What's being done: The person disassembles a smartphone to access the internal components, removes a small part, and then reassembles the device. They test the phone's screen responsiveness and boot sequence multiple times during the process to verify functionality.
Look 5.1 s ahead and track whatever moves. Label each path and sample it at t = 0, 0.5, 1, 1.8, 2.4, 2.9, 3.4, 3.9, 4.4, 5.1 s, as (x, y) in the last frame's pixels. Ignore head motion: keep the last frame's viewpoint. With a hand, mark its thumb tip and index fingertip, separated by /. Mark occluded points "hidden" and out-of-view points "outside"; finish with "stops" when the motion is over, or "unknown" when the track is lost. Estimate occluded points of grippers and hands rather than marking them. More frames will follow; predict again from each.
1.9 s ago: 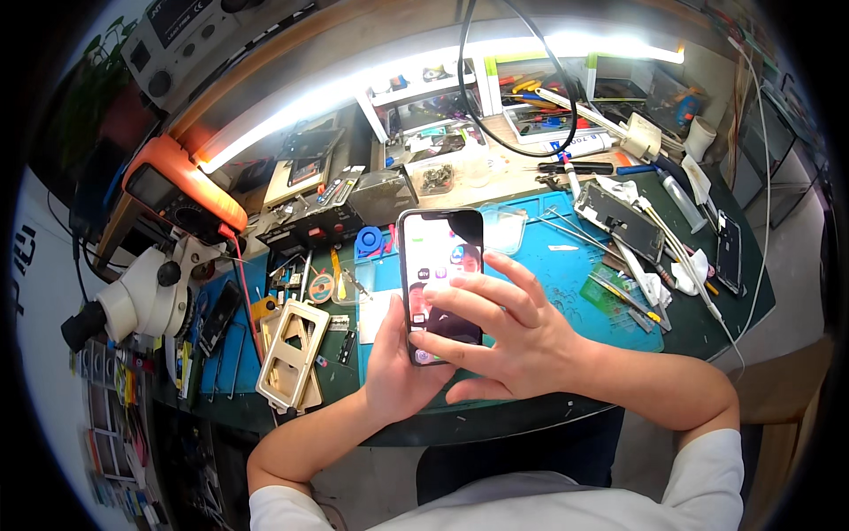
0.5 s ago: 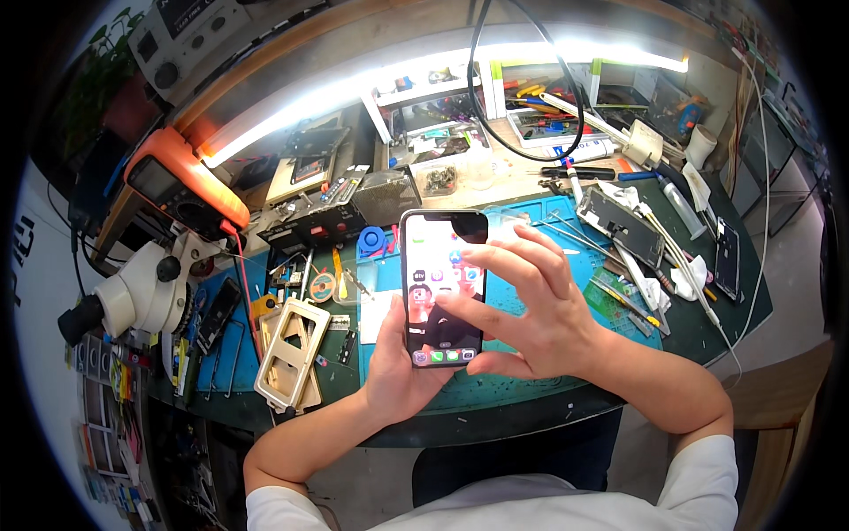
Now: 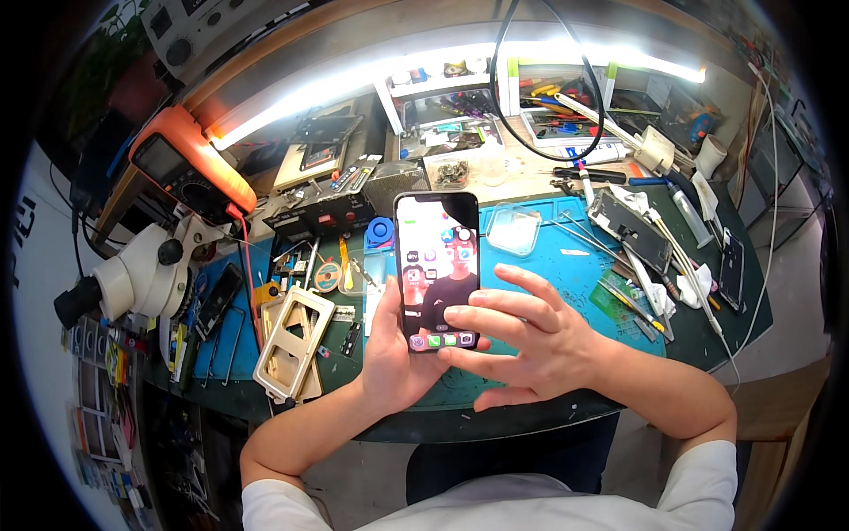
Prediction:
smartphone body: (438, 272) (438, 274) (441, 289) (435, 322) (424, 325) (425, 328) (430, 326) (431, 328) (432, 328) (446, 332)
phone screen assembly: (438, 272) (438, 274) (442, 289) (437, 322) (425, 325) (426, 328) (432, 326) (432, 328) (433, 328) (448, 332)
left hand: (380, 277)/(453, 265) (381, 277)/(463, 266) (392, 285)/(468, 276) (381, 284)/(484, 304) (374, 289)/(463, 291) (380, 288)/(464, 292) (388, 287)/(468, 294) (381, 287)/(472, 292) (379, 290)/(472, 294) (394, 292)/(468, 298)
right hand: (475, 400)/(459, 351) (505, 299)/(489, 249) (507, 292)/(478, 266) (526, 273)/(486, 250) (515, 289)/(480, 255) (519, 286)/(482, 258) (522, 286)/(484, 259) (521, 288)/(482, 256) (519, 289)/(481, 258) (482, 341)/(477, 280)

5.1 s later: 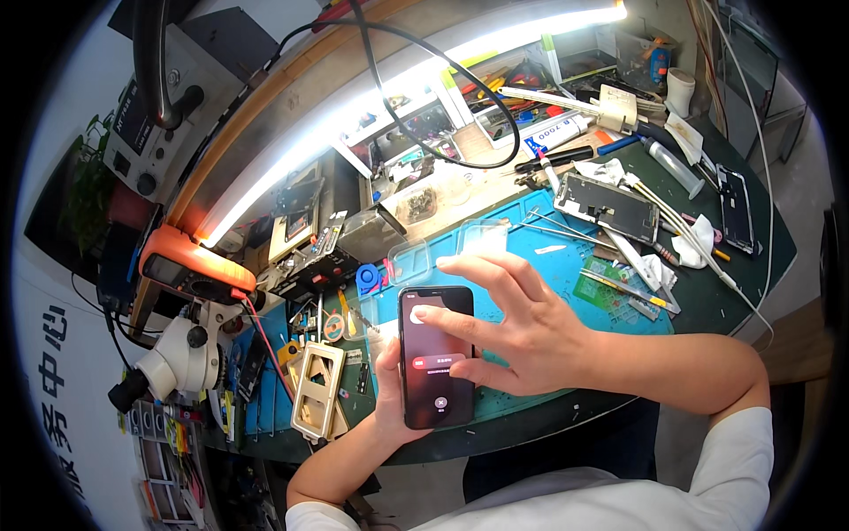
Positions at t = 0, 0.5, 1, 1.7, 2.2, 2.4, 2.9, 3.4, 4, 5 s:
smartphone body: (436, 358) (413, 346) (418, 333) (505, 357) (503, 361) (501, 360) (498, 367) stops
phone screen assembly: (436, 358) (413, 346) (417, 330) (500, 359) (498, 362) (496, 357) (482, 322) (480, 315) stops
thin metal pry tool with yellow band: (629, 289) (629, 289) (629, 289) (629, 289) (629, 289) (629, 289) (629, 289) (619, 271) (515, 348) (510, 355)
left hand: (377, 334)/(452, 322) (352, 326)/(431, 302) (390, 355)/(410, 292) (457, 415)/(435, 346) (460, 410)/(455, 343) (450, 403)/(454, 343) (422, 351)/(432, 317) (425, 341)/(433, 311) stops
right hand: (458, 364)/(434, 313) (462, 353)/(452, 294) (448, 400)/(443, 294) (551, 373)/(494, 311) (550, 377)/(506, 318) (563, 326)/(541, 275) (693, 248)/(693, 240) (626, 282)/(615, 273) (518, 353)/(517, 345) (520, 354)/(516, 346)

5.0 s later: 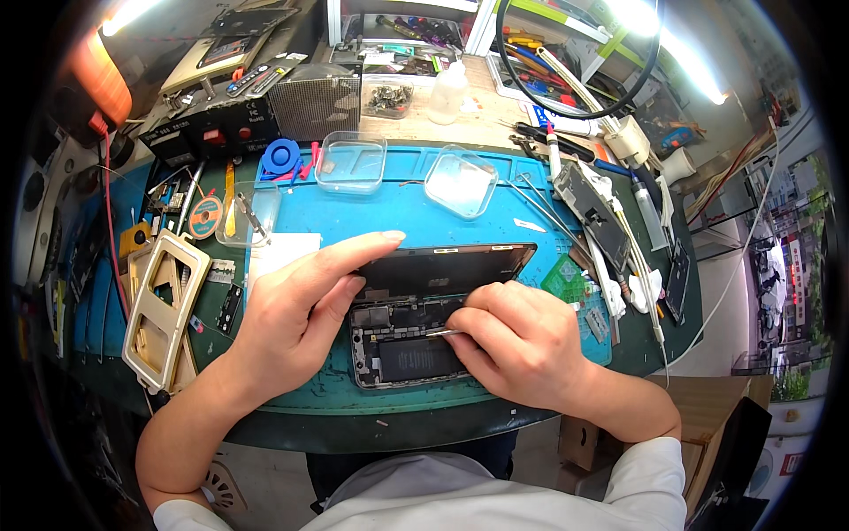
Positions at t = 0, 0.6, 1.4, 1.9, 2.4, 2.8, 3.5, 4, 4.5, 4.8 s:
phone screen assembly: (440, 272) (441, 272) (442, 271) (443, 270) (443, 270) (442, 271) (443, 268) (421, 249) (230, 255) (244, 275)
phone screen assembly with grey rim: (593, 218) (593, 218) (593, 218) (593, 218) (593, 218) (593, 218) (593, 218) (593, 218) (589, 216) (578, 226)
thin metal pry tool with yellow band: (451, 332) (452, 331) (459, 333) (459, 332) (458, 334) (449, 332) (443, 328) (502, 321) (588, 306) (631, 297)
left hand: (351, 283)/(388, 240) (352, 284)/(389, 242) (352, 286)/(394, 243) (354, 280)/(393, 242) (354, 284)/(394, 242) (354, 280)/(392, 242) (352, 284)/(393, 241) (328, 266)/(351, 219) (165, 289)/(167, 246) (185, 317)/(171, 264)
right hand: (462, 334)/(466, 325) (460, 334)/(467, 324) (465, 339)/(480, 335) (463, 339)/(473, 335) (462, 338)/(473, 336) (454, 336)/(464, 329) (452, 331)/(455, 323) (495, 320)/(517, 301) (611, 243)/(622, 203) (604, 238)/(611, 213)

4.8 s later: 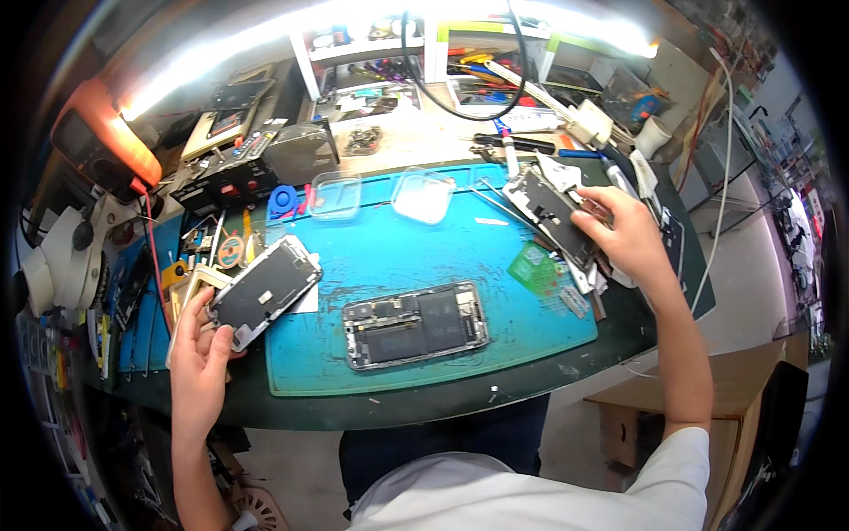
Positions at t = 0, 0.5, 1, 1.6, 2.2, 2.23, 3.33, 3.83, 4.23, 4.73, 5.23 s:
phone screen assembly with grey rim: (553, 216) (582, 264) (525, 467) (523, 491) (524, 490) (524, 491) (526, 489) (527, 488) (522, 494) (522, 511) (523, 512)
thin metal pry tool with yellow band: (593, 266) (654, 244) (575, 438) (571, 439) (565, 429) (565, 429) (567, 425) (568, 425) (564, 428) (553, 436) (550, 432)
left hand: (220, 326)/(207, 287) (249, 348)/(215, 295) (507, 474)/(526, 446) (504, 489)/(519, 464) (501, 486)/(516, 461) (501, 486)/(517, 460) (502, 485)/(514, 461) (505, 480)/(518, 458) (507, 485)/(519, 465) (507, 497)/(523, 479) (503, 495)/(522, 476)
right hand: (577, 221)/(583, 196) (614, 256)/(593, 249) (546, 442)/(526, 447) (529, 467)/(514, 454) (526, 460)/(511, 452) (526, 459)/(511, 452) (528, 456)/(513, 449) (530, 454)/(513, 449) (526, 453)/(517, 454) (523, 461)/(520, 465) (521, 456)/(519, 462)

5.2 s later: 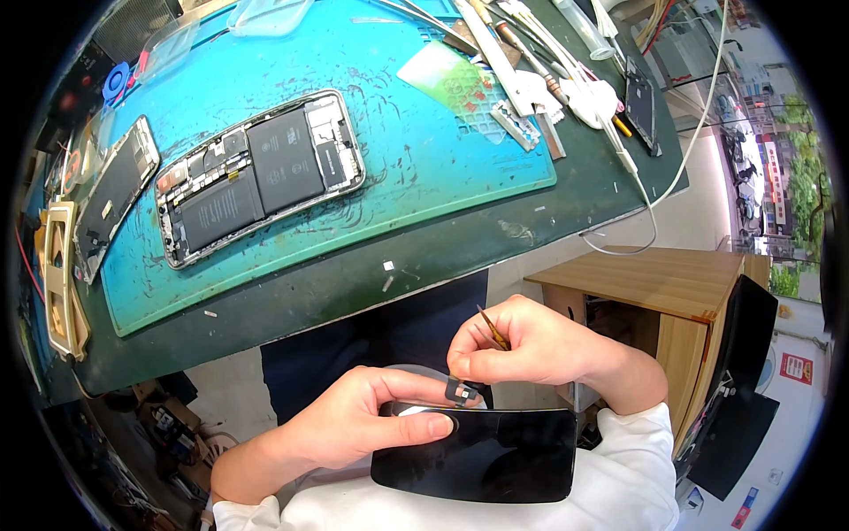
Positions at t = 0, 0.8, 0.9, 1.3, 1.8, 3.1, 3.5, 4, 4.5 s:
phone screen assembly with grey rim: (474, 453) (463, 421) (462, 421) (462, 420) (460, 418) (423, 355) (403, 317) (397, 282) (213, 82)
thin metal pry tool with yellow band: (496, 332) (493, 349) (489, 349) (487, 349) (487, 347) hidden hidden hidden hidden
left hand: (442, 431)/(464, 398) (447, 411)/(454, 374) (447, 409)/(455, 373) (450, 407)/(459, 374) (447, 407)/(454, 373) (296, 395)/(292, 411) (290, 384)/(341, 326) (341, 373)/(351, 318) (184, 285)/(132, 233)
right hand: (459, 370)/(456, 377) (458, 373)/(459, 368) (458, 372)/(459, 366) (458, 376)/(461, 366) (461, 372)/(458, 365) (490, 356)/(466, 314) (477, 321)/(444, 290) (479, 318)/(448, 247) (287, 46)/(250, 22)

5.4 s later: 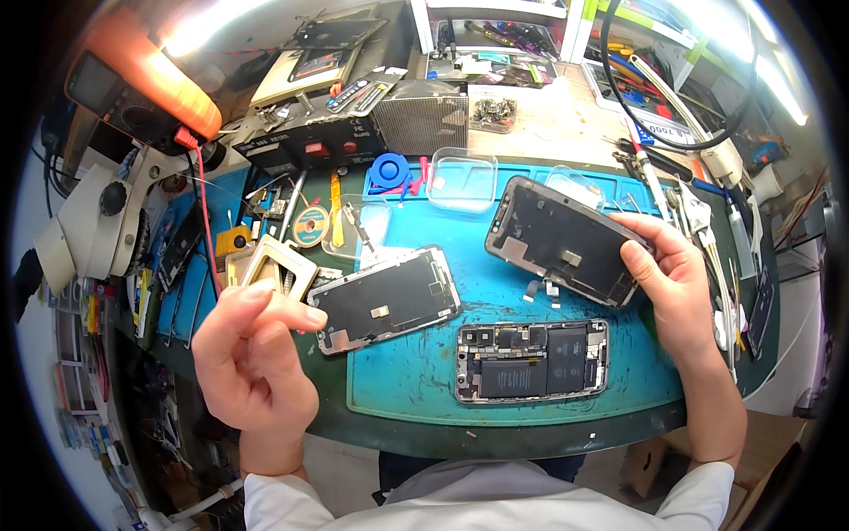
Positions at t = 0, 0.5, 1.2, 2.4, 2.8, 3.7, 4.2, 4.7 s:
phone screen assembly with grey rim: (568, 242) (560, 261) (557, 262) (552, 268) (544, 269) (530, 296) stops
left hand: (277, 333)/(251, 284) (324, 334)/(308, 286) (358, 350)/(344, 301) (345, 486)/(344, 460) (400, 469)/(390, 435) (481, 403)/(506, 352) (478, 400)/(505, 357) (477, 398)/(517, 364)
right hand: (627, 246)/(611, 218) (621, 246)/(587, 233) (609, 254)/(582, 235) (600, 265)/(582, 237) (593, 267)/(577, 240) (588, 291)/(581, 264) (585, 293)/(581, 268) (583, 296)/(583, 271)

